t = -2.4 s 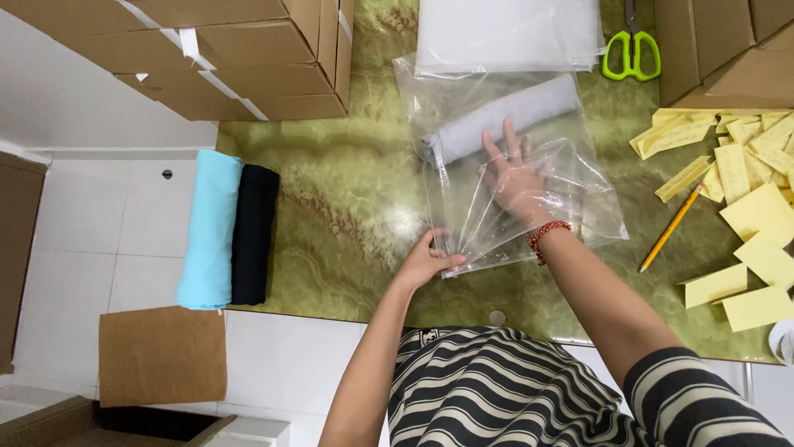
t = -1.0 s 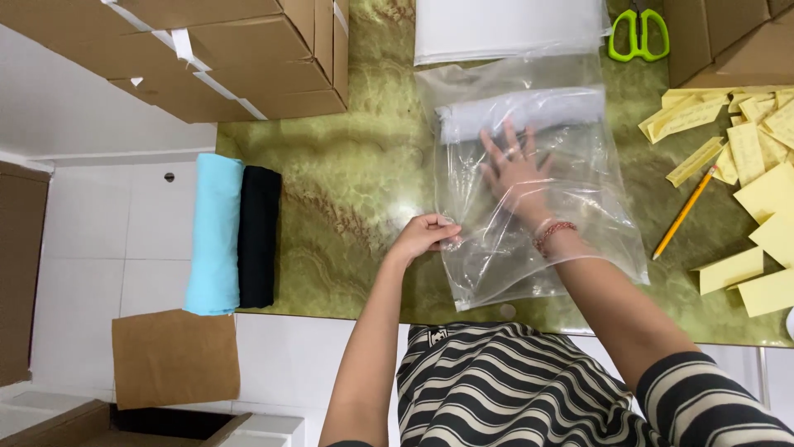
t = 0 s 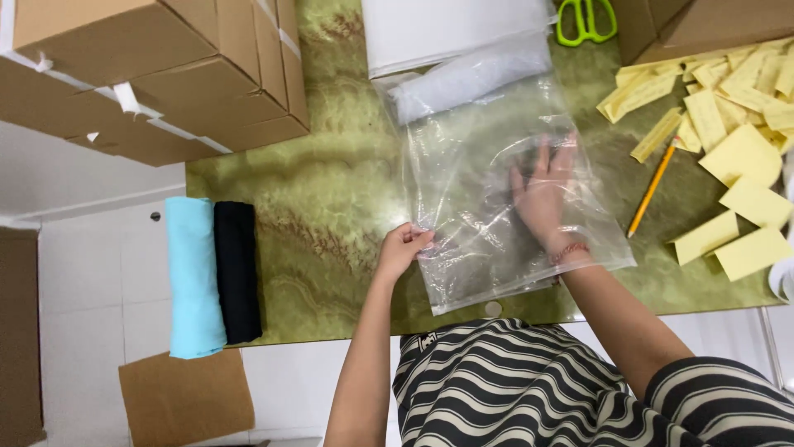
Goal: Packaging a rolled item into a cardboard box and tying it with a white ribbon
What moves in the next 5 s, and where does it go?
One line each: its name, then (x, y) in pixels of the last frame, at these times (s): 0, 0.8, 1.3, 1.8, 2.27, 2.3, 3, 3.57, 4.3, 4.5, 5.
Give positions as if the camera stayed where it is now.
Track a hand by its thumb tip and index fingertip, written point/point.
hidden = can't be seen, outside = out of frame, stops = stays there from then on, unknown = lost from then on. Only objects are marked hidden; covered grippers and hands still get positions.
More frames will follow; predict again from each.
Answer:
clear plastic zip bag: (499, 180) (501, 189) (497, 191) (491, 186) (491, 179) (491, 179) (491, 185) (486, 168) (485, 177) (481, 176) (489, 191)
left hand: (434, 234)/(427, 236) (416, 224)/(418, 227) (409, 193)/(385, 173) (453, 160)/(433, 126) (450, 167)/(430, 134) (450, 167)/(429, 134) (448, 198)/(433, 170) (453, 147)/(437, 116) (444, 238)/(434, 209) (407, 252)/(390, 228) (402, 292)/(398, 267)
right hand: (513, 170)/(544, 132) (559, 300)/(544, 289) (534, 173)/(536, 141) (489, 148)/(497, 116) (464, 151)/(461, 124) (471, 149)/(468, 121) (471, 203)/(471, 174) (497, 119)/(508, 85) (533, 214)/(537, 184) (551, 224)/(557, 200) (420, 313)/(415, 295)

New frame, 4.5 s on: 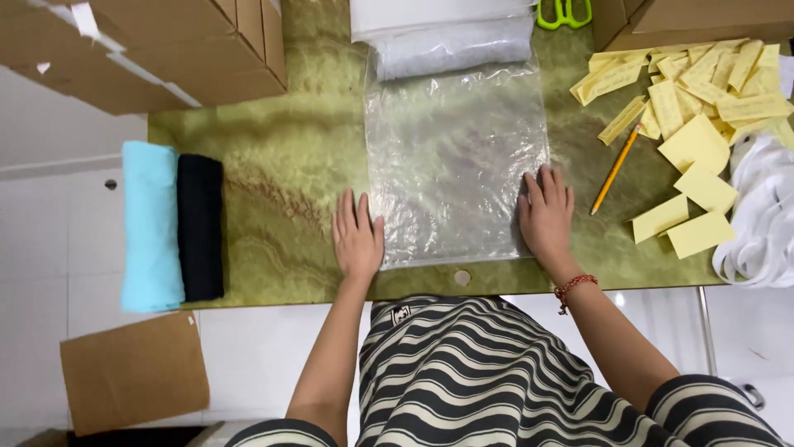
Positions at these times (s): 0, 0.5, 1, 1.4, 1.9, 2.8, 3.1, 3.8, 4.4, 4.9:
clear plastic zip bag: (457, 147) (463, 161) (465, 160) (466, 160) (470, 156) (479, 155) (481, 156) (449, 136) (451, 152) (449, 156)
left hand: (380, 219)/(364, 194) (372, 259)/(371, 234) (383, 257)/(380, 256) (383, 250)/(379, 256) (395, 233)/(391, 240) (435, 211)/(426, 220) (449, 209)/(438, 218) (359, 172)/(363, 183) (340, 183)/(354, 208) (354, 172)/(347, 159)
right hand: (520, 198)/(527, 175) (390, 282)/(386, 264) (385, 261)/(388, 257) (385, 259)/(390, 255) (405, 245)/(408, 242) (438, 224)/(439, 222) (450, 221)/(452, 219) (496, 226)/(496, 225) (563, 179)/(556, 179) (543, 149)/(547, 142)

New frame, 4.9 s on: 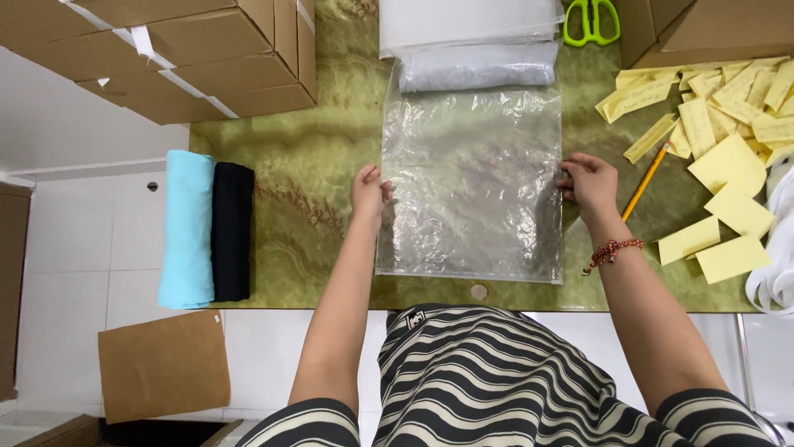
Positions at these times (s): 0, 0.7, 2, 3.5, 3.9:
rolled light grey cloth: (478, 68) (478, 63) (482, 142) (464, 149) (461, 168)
clear plastic zip bag: (471, 168) (476, 142) (488, 184) (488, 181) (480, 190)
left hand: (378, 181)/(371, 168) (381, 124)/(382, 123) (400, 233)/(393, 235) (393, 143)/(402, 152) (407, 145)/(407, 145)
right hand: (568, 164)/(573, 156) (579, 119)/(577, 123) (579, 225)/(590, 213) (499, 160)/(498, 132) (496, 181)/(493, 153)

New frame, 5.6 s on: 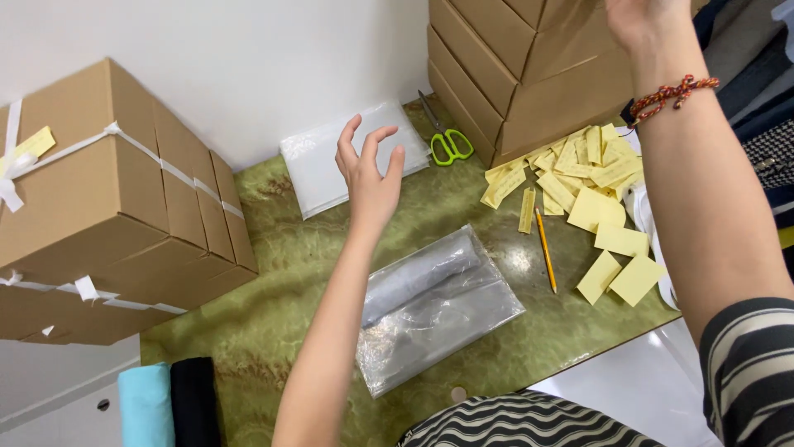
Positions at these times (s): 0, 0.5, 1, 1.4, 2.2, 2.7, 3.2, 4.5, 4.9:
brown cardboard box with hinged lid: hidden hidden hidden (387, 78) (405, 194) (396, 200) (385, 189) stops
left hand: (400, 152)/(394, 133) (397, 127)/(393, 109) (394, 115)/(389, 95) (352, 184)/(290, 157) (331, 262)/(320, 259) (306, 249)/(302, 247) (297, 253)/(304, 249) (296, 267)/(304, 255) (300, 293)/(312, 284)

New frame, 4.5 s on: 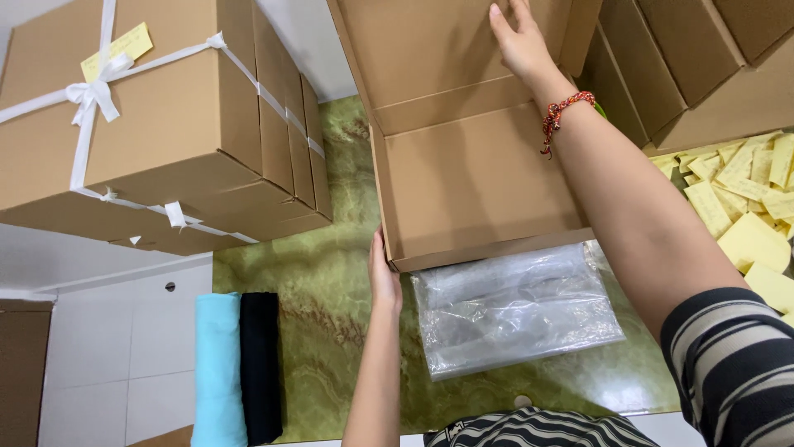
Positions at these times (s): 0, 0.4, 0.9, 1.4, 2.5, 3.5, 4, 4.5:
rolled light grey cloth: (502, 273) (502, 273) (495, 265) (501, 272) (519, 297) (519, 293) (524, 296) (525, 301)
clear plastic zip bag: (515, 310) (515, 310) (508, 307) (512, 310) (526, 334) stops
brown cardboard box with hinged lid: (481, 161) (481, 167) (479, 179) stops
left hand: (376, 236)/(384, 221) (373, 262)/(384, 250) (420, 277)/(398, 274) (441, 323)/(405, 296) (467, 330)/(427, 303) (446, 361)/(438, 358) (442, 363)/(434, 371) (445, 379)/(431, 380)
right hand: (491, 8)/outside (525, 82)/(520, 79) (591, 271)/(602, 260) (591, 311)/(603, 316) (621, 347)/(624, 344) (626, 358)/(626, 366) (635, 375)/(635, 377) (637, 377)/(641, 380)

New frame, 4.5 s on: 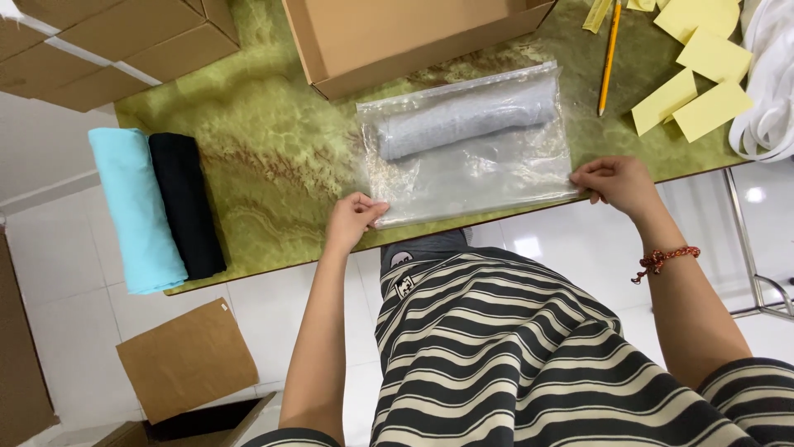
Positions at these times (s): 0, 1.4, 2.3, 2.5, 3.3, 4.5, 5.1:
rolled light grey cloth: (468, 119) outside outside outside outside hidden hidden
clear plastic zip bag: (468, 147) (448, 27) outside outside outside hidden hidden
brown cardboard box with hinged lid: (416, 31) (416, 31) (416, 31) (416, 31) outside outside (415, 3)
left hand: (387, 202)/(375, 208) (351, 23)/(332, 21) outside outside (305, 65)/(299, 60) (282, 98)/(299, 92) (333, 101)/(307, 97)
right hand: (574, 174)/(577, 177) outside outside outside outside (593, 58)/outside (569, 90)/(559, 34)

